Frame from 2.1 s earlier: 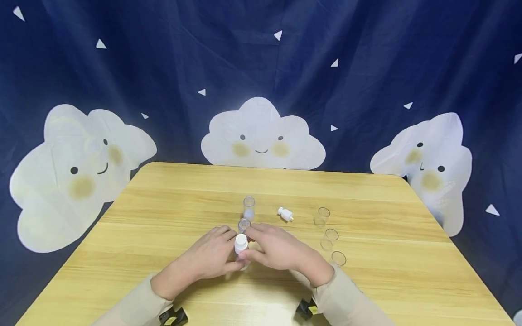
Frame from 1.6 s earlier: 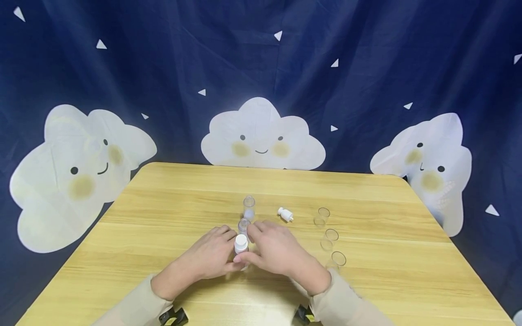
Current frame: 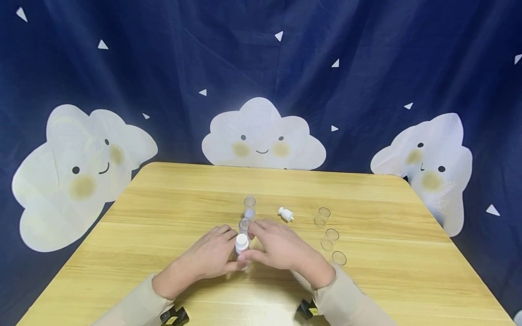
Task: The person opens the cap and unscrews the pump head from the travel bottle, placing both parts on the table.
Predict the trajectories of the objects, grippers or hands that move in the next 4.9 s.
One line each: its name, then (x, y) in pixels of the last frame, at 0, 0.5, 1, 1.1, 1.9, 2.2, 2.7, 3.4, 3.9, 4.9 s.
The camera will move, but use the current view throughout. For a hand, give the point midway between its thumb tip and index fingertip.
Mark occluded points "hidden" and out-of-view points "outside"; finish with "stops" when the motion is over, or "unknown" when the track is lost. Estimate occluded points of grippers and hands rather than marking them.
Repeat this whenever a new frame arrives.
right hand: (243, 249) (234, 242) (236, 249) (237, 248) (239, 248) (239, 246) (242, 250) (238, 248) (241, 248) (241, 251)

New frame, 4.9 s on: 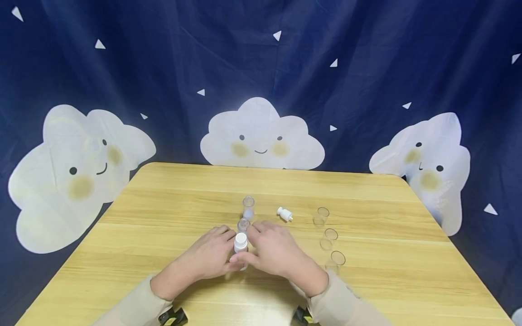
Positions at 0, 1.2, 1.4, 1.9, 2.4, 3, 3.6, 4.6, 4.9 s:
white pump head: (241, 242) (241, 241) (241, 239) (245, 233) (258, 227) (276, 230) (284, 240) (288, 255) (288, 258)
right hand: (240, 252) (238, 247) (238, 244) (242, 239) (255, 236) (276, 237) (287, 248) (292, 260) (292, 263)

